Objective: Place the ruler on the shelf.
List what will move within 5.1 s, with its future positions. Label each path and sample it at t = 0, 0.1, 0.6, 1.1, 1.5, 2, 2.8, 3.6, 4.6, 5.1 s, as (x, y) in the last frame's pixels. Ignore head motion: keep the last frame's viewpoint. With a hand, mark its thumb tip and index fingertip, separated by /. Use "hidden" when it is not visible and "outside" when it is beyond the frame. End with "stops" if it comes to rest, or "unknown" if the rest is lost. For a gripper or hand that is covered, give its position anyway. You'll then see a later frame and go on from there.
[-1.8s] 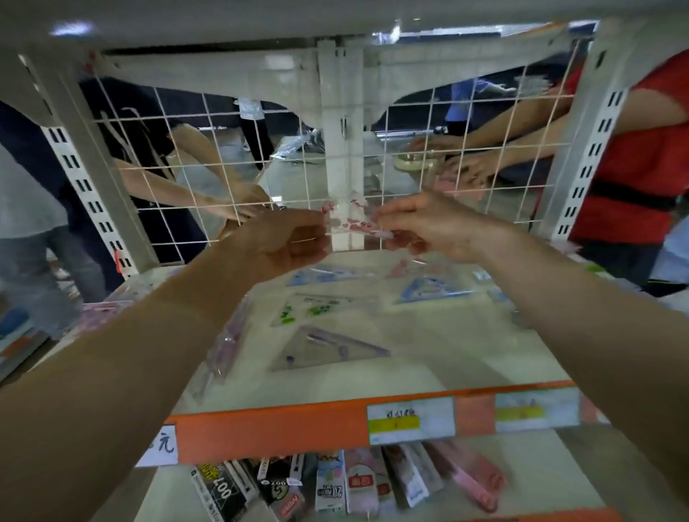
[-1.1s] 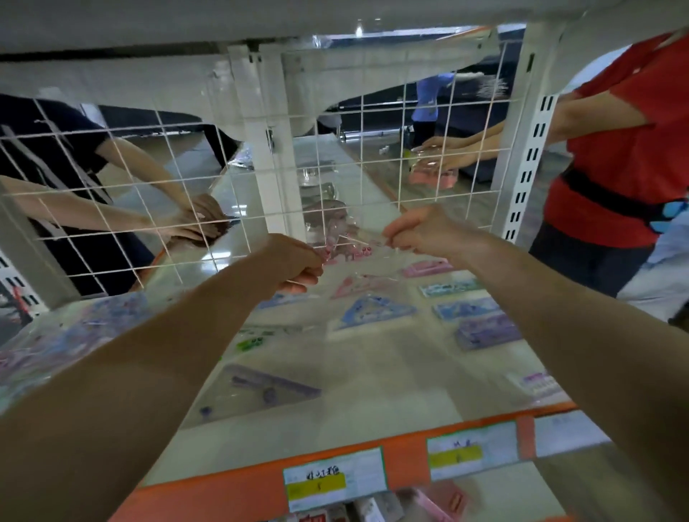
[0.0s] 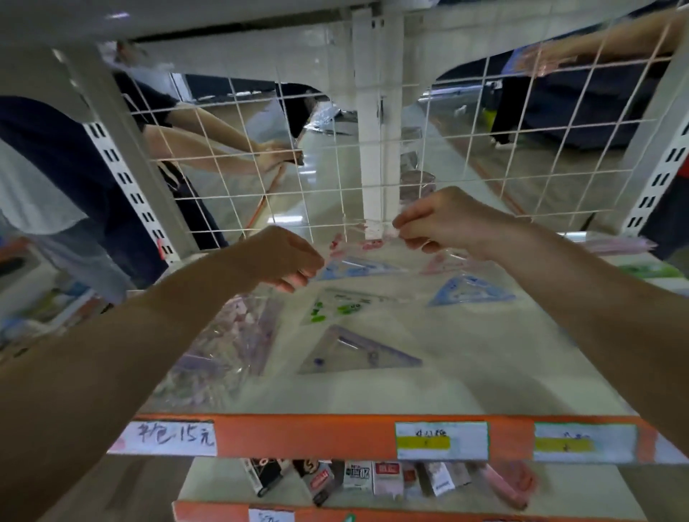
clear triangle ruler with pink-red cartoon print: (361, 241) (372, 230) (387, 231) (385, 237) (383, 241) (381, 247) (366, 259) (360, 383) (356, 377) (359, 386)
clear triangle ruler with green print: (344, 306) (344, 306) (344, 306) (356, 305) (362, 305) (366, 290) (352, 289) stops
translucent purple-gray long triangle ruler: (351, 353) (351, 353) (351, 353) (351, 353) (351, 353) (351, 353) (363, 344) (357, 339) (359, 317) (355, 314)
clear long triangle ruler with blue print: (355, 269) (355, 269) (373, 266) (356, 261) stops
left hand: (319, 263)/(323, 267) (316, 276)/(325, 272) (346, 261)/(354, 258) (342, 316)/(343, 290) (339, 311)/(346, 298) (355, 293)/(351, 278) (358, 342)/(356, 320) (325, 395)/(318, 379) (326, 328)/(325, 323) (336, 394)/(346, 375)
right hand: (401, 232)/(393, 226) (412, 225)/(404, 219) (426, 229)/(418, 226) (423, 235)/(418, 229) (422, 238)/(416, 232) (420, 241)/(415, 234) (408, 252)/(401, 249) (395, 384)/(388, 385) (385, 325)/(383, 311) (376, 399)/(364, 377)

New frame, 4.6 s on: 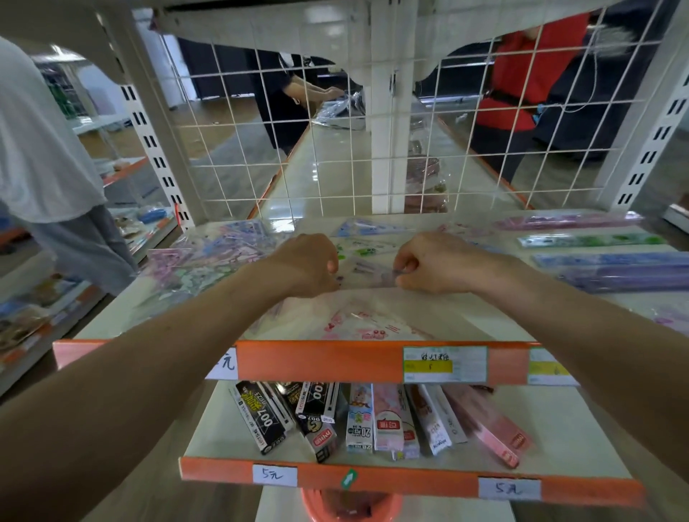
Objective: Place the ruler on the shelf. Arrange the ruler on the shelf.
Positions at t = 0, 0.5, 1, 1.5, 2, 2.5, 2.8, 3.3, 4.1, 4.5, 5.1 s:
clear triangle ruler with pink-red cartoon print: (364, 326) (369, 325) (364, 310) stops
clear triangle ruler in transparent packaging: hidden hidden hidden hidden hidden hidden hidden hidden (251, 257) (262, 246) (275, 235)
left hand: (338, 280)/(336, 277) (349, 328)/(357, 313) (346, 321)/(350, 297) (347, 321)/(352, 290) (280, 267)/(284, 246) (238, 270)/(242, 255) (240, 257)/(255, 249) (230, 251)/(242, 251) (233, 253)/(250, 248) (252, 248)/(254, 255) (265, 229)/(268, 231)
right hand: (393, 276)/(391, 267) (386, 330)/(374, 315) (381, 317)/(376, 297) (375, 313)/(370, 296) (310, 271)/(302, 264) (252, 267)/(275, 243) (240, 286)/(270, 265) (238, 296)/(264, 256) (260, 273)/(263, 269) (253, 229)/(247, 217) (277, 226)/(269, 222)

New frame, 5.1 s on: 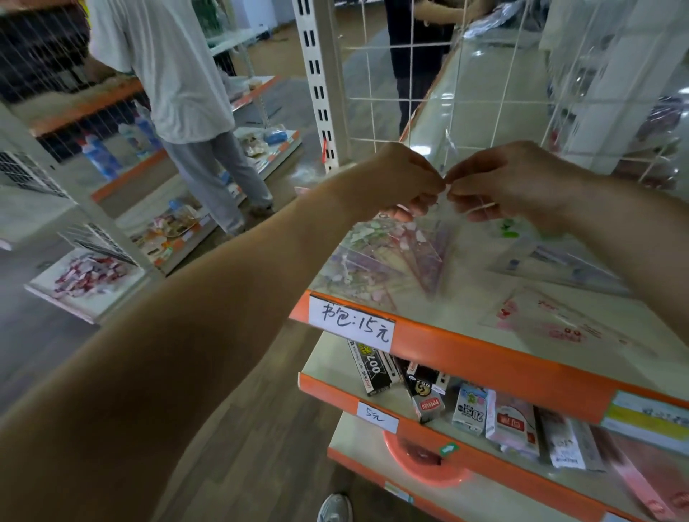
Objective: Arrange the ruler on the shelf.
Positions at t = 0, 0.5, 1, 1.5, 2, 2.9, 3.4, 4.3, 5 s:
clear triangle ruler in transparent packaging: (447, 199) (383, 202) (374, 209) (470, 215) (485, 189) (543, 174) (604, 154) outside outside
left hand: (437, 190)/(439, 192) (374, 194)/(371, 200) (368, 193)/(367, 199) (471, 197)/(472, 201) (475, 167)/(480, 183) (507, 177)/(520, 162) (537, 177)/(556, 165) (664, 190)/(666, 174) outside
right hand: (451, 189)/(443, 182) (385, 191)/(376, 188) (377, 196)/(370, 192) (481, 194)/(480, 203) (512, 185)/(501, 191) (597, 185)/(587, 165) (669, 174)/(661, 151) outside outside

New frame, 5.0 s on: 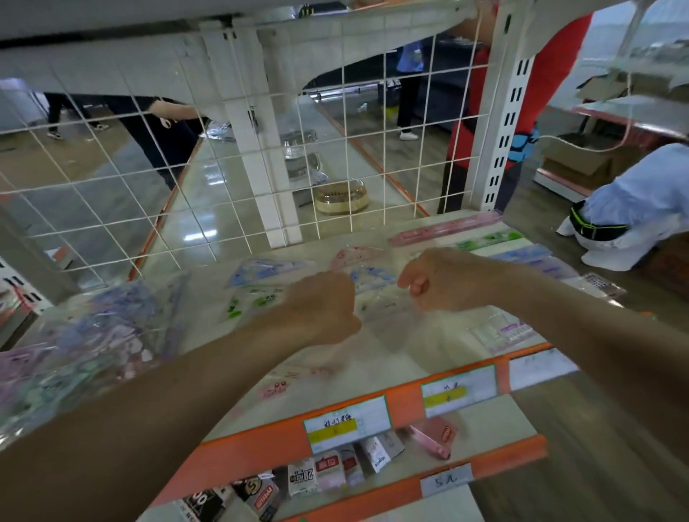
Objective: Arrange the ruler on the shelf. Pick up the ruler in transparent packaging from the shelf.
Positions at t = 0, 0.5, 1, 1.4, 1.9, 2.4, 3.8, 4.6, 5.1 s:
clear triangle ruler in transparent packaging: (381, 299) (383, 308) (366, 311) (366, 311) (366, 311) hidden hidden hidden hidden
left hand: (359, 315)/(345, 316) (369, 307)/(363, 307) (359, 313)/(347, 300) (274, 376)/(271, 344) outside outside outside outside outside
right hand: (415, 291)/(395, 283) (402, 302)/(388, 302) (392, 306)/(379, 302) (332, 366)/(321, 352) outside outside outside outside outside

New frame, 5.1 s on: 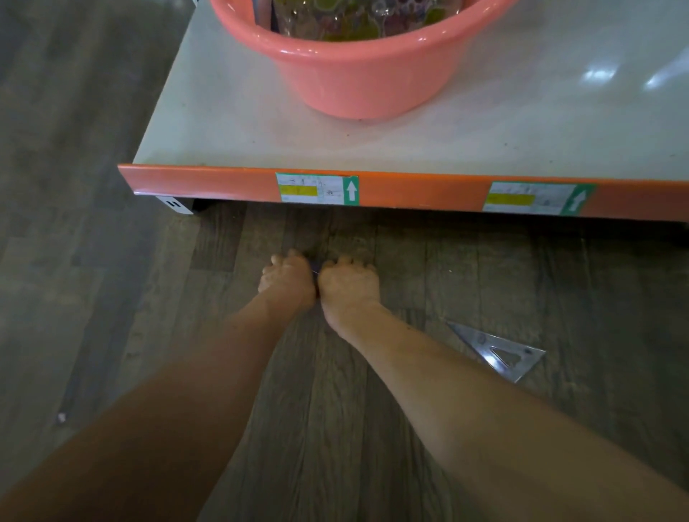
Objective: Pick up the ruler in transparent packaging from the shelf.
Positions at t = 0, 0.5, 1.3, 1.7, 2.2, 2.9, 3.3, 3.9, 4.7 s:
small translucent lilac triangle ruler: (317, 269) (316, 280) (374, 276) (443, 286) (447, 291) (417, 218) hidden hidden hidden
translucent gray long triangle ruler: (502, 352) (502, 352) (481, 342) (470, 337) (472, 332) (494, 228) hidden hidden hidden
left hand: (314, 275)/(293, 258) (324, 284)/(290, 260) (352, 263)/(365, 265) (418, 269)/(429, 273) (426, 268)/(427, 276) (398, 185)/(392, 204) unknown
right hand: (331, 281)/(333, 264) (326, 280)/(334, 266) (391, 277)/(390, 273) (488, 368)/(498, 318) (494, 355)/(507, 323) (572, 216)/(542, 219) unknown

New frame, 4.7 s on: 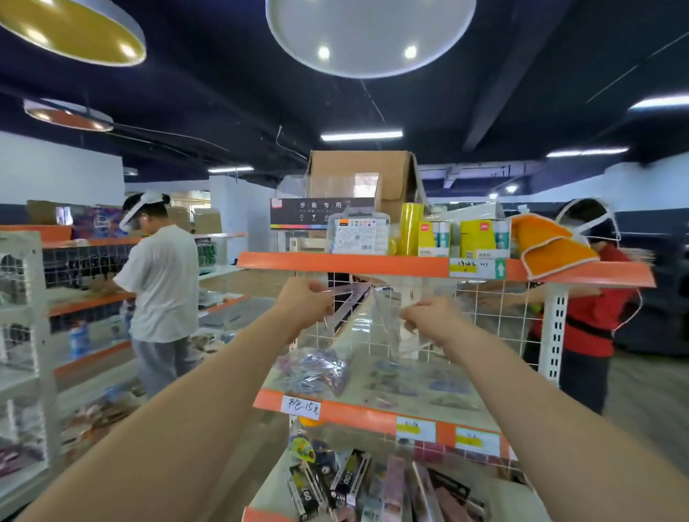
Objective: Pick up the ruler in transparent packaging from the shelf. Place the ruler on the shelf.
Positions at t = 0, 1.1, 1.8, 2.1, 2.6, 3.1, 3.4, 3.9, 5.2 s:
small translucent lilac triangle ruler: (344, 301) (375, 341) (386, 359) (377, 371) (373, 379) (387, 358) (397, 356) (433, 341) (386, 390)
translucent gray long triangle ruler: (388, 317) (399, 332) (404, 364) (394, 375) (390, 385) (391, 385) (391, 385) (391, 385) hidden
left hand: (323, 302)/(332, 302) (382, 331)/(382, 332) (381, 357)/(374, 359) (374, 367)/(367, 371) (371, 385)/(363, 384) (365, 350)/(374, 353) (384, 346)/(388, 343) (414, 346)/(414, 344) (367, 387)/(366, 390)
right hand: (405, 318)/(404, 323) (408, 323)/(407, 322) (416, 367)/(414, 362) (413, 385)/(419, 381) (411, 393)/(412, 393) (406, 363)/(404, 368) (414, 357)/(412, 360) (454, 344)/(450, 340) (409, 397)/(411, 401)

